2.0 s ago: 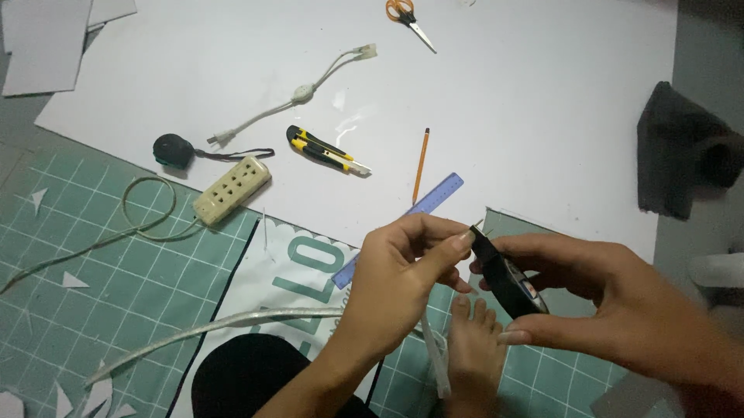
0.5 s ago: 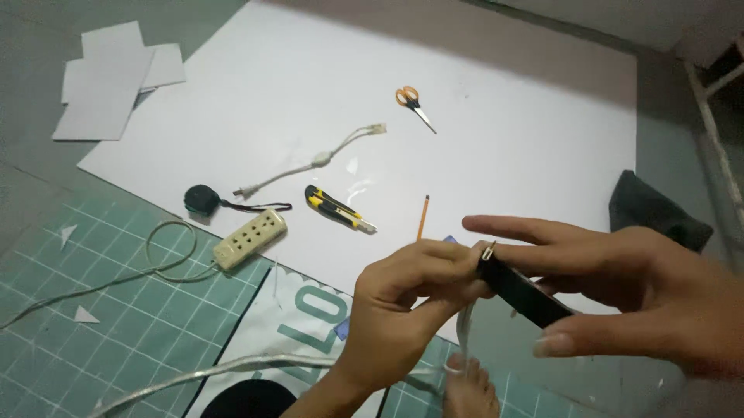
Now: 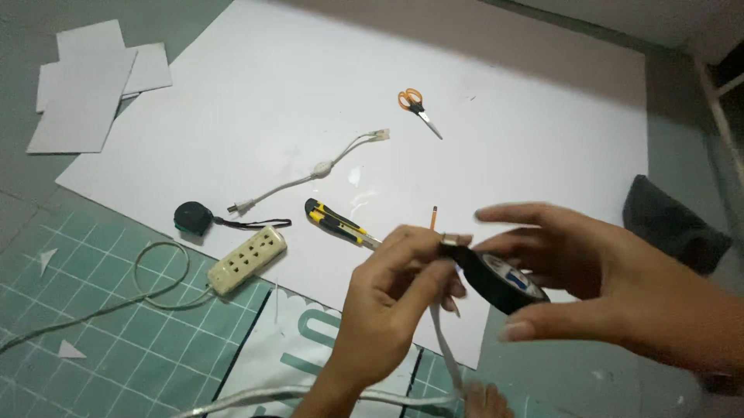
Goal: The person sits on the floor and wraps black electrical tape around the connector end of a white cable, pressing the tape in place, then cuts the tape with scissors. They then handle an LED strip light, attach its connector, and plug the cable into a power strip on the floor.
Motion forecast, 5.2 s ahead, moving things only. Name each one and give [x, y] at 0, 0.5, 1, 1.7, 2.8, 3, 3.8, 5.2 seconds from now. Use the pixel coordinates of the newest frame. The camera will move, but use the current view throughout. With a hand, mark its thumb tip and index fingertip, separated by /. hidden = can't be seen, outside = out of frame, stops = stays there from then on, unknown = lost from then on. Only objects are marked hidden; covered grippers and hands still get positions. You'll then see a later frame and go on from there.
black electrical tape roll: [507, 284] [540, 304] [534, 316] [516, 321] [523, 318] [507, 316] [545, 320] [532, 289]
long white LED strip cable with pin connector: [349, 394] [324, 362] [333, 359] [350, 360] [346, 359] [345, 360] [340, 362] [340, 357]
left hand: [448, 272]/[465, 255] [457, 283]/[471, 265] [469, 281]/[477, 262] [463, 282]/[433, 269] [480, 283]/[452, 304] [484, 284]/[458, 315] [502, 304]/[498, 268] [479, 287]/[484, 268]
right hand: [507, 340]/[473, 248] [546, 367]/[501, 254] [531, 384]/[495, 274] [511, 377]/[483, 300] [526, 363]/[491, 296] [525, 357]/[483, 298] [517, 289]/[507, 313] [518, 326]/[541, 345]

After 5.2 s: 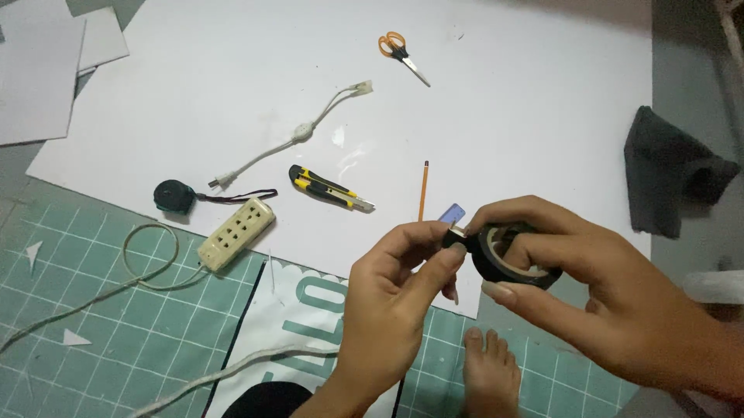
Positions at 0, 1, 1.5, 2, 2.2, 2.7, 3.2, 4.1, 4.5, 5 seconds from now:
black electrical tape roll: [515, 254] [524, 269] [510, 272] [510, 264] [514, 270] [510, 280] [507, 290] [505, 286] [458, 264] [467, 263]
left hand: [454, 258]/[460, 236] [455, 262]/[457, 246] [443, 249]/[458, 247] [447, 251]/[460, 231] [448, 252]/[457, 233] [451, 255]/[460, 237] [453, 257]/[462, 241] [455, 256]/[459, 235] [443, 250]/[445, 232] [444, 258]/[450, 238]
right hand: [500, 296]/[526, 315] [503, 318]/[530, 324] [496, 326]/[513, 329] [498, 315]/[513, 323] [504, 328]/[525, 306] [497, 338]/[471, 248] [490, 344]/[469, 272] [481, 335]/[449, 274] [487, 309]/[464, 222] [462, 293]/[460, 265]

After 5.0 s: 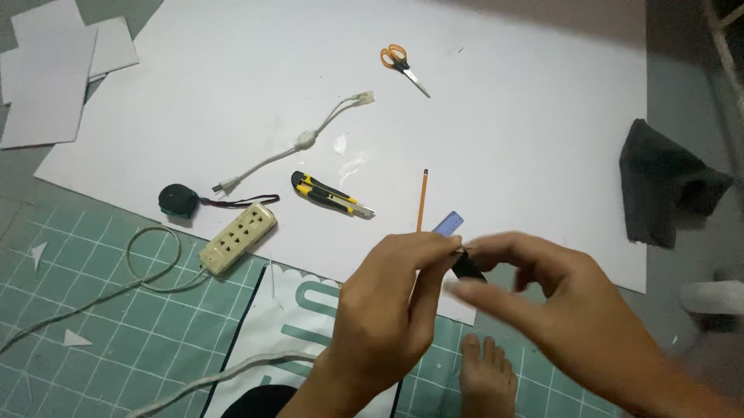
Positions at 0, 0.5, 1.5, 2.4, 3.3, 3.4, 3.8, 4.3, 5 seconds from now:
black electrical tape roll: [468, 269] [499, 246] [497, 249] [505, 275] [507, 277] [510, 278] [518, 279] [526, 286] [514, 281]
left hand: [445, 262]/[450, 243] [451, 278]/[457, 252] [432, 248]/[443, 240] [442, 259]/[443, 253] [446, 261]/[439, 255] [449, 265]/[445, 253] [462, 281]/[472, 250] [464, 286]/[468, 261] [461, 282]/[473, 237]
right hand: [463, 298]/[461, 271] [480, 291]/[487, 278] [475, 292]/[483, 272] [485, 321]/[538, 325] [484, 322]/[521, 334] [486, 319]/[522, 335] [493, 324]/[513, 327] [508, 349]/[524, 346] [504, 344]/[522, 336]

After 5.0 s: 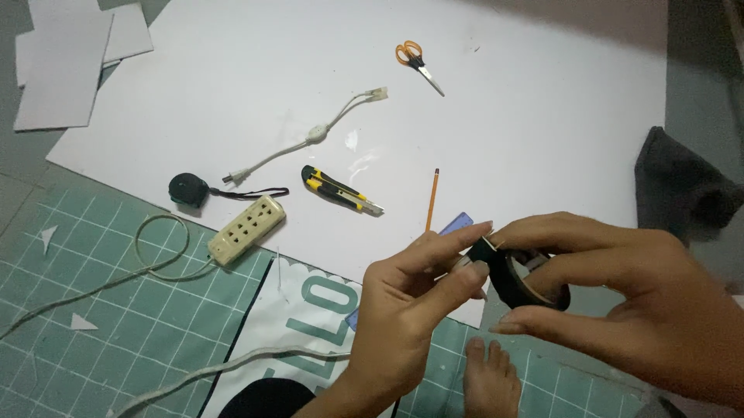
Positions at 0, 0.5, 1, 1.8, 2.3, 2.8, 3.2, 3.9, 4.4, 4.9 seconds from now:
black electrical tape roll: [529, 280] [521, 284] [516, 284] [508, 277] [508, 277] [503, 277] [508, 278] [507, 275] [502, 274] [500, 278]
left hand: [477, 278]/[490, 233] [475, 274]/[484, 245] [471, 268]/[479, 250] [465, 260]/[474, 256] [468, 258]/[471, 255] [466, 253]/[465, 249] [464, 257]/[466, 250] [450, 251]/[458, 232] stops
right hand: [517, 342]/[536, 335] [510, 343]/[528, 333] [507, 343]/[520, 332] [501, 335]/[516, 329] [500, 333]/[521, 329] [496, 330]/[513, 328] [499, 333]/[516, 331] [500, 333]/[519, 333] [487, 334]/[513, 334] [486, 331]/[504, 333]

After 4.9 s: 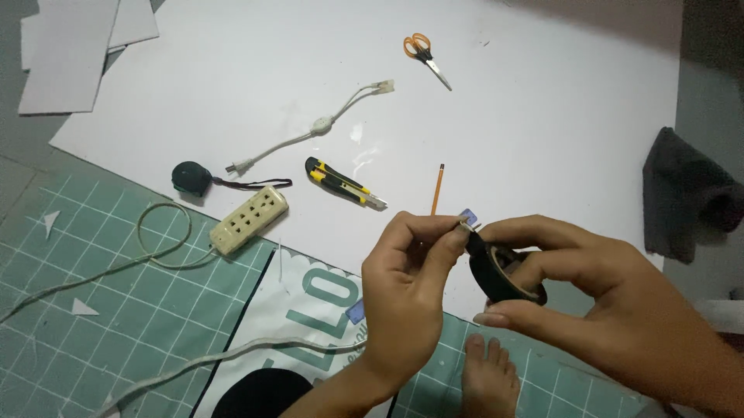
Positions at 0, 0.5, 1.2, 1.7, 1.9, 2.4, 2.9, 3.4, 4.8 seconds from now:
black electrical tape roll: [507, 275] [497, 275] [530, 275] [533, 278] [532, 275] [542, 275] [549, 287] [539, 303] [546, 279]
left hand: [458, 240]/[463, 230] [456, 246]/[461, 233] [477, 263]/[488, 242] [480, 270]/[491, 232] [483, 267]/[498, 220] [481, 268]/[494, 209] [478, 275]/[487, 217] [479, 282]/[492, 235] [475, 266]/[489, 239]
right hand: [492, 328]/[510, 331] [484, 324]/[484, 315] [517, 327]/[509, 313] [529, 339]/[519, 328] [531, 334]/[522, 327] [545, 337]/[542, 332] [555, 353]/[549, 345] [550, 373]/[538, 364] [551, 342]/[542, 338]

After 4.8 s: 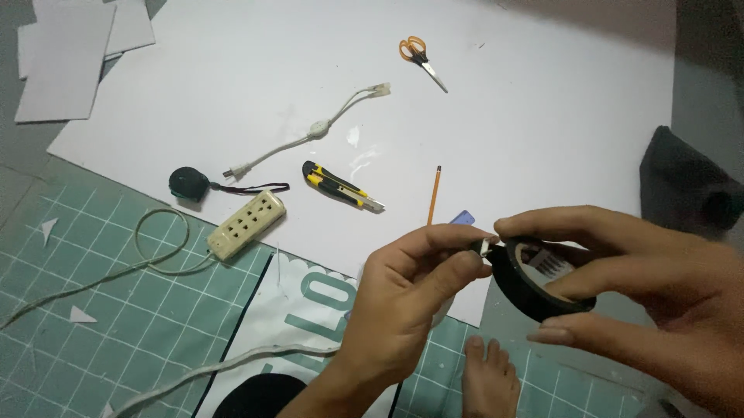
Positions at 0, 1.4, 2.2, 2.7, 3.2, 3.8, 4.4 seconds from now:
black electrical tape roll: [543, 279] [519, 289] [350, 153] [335, 136] [338, 140] [335, 123] [330, 121]
long white LED strip cable with pin connector: [300, 348] [306, 349] [330, 260] [349, 219] [342, 215] [339, 212] [331, 208]
orange-handled scissors: [421, 60] [421, 60] [421, 60] [402, 73] [393, 85] [365, 119] [381, 114]
left hand: [471, 267]/[485, 239] [467, 258]/[484, 242] [326, 143]/[325, 136] [319, 132]/[315, 131] [317, 139]/[315, 131] [315, 128]/[306, 124] [308, 125]/[301, 127]
right hand: [548, 342]/[540, 338] [525, 361]/[521, 352] [399, 151]/[386, 125] [421, 105]/[420, 97] [422, 112]/[414, 112] [393, 147]/[382, 137] [400, 166]/[403, 168]

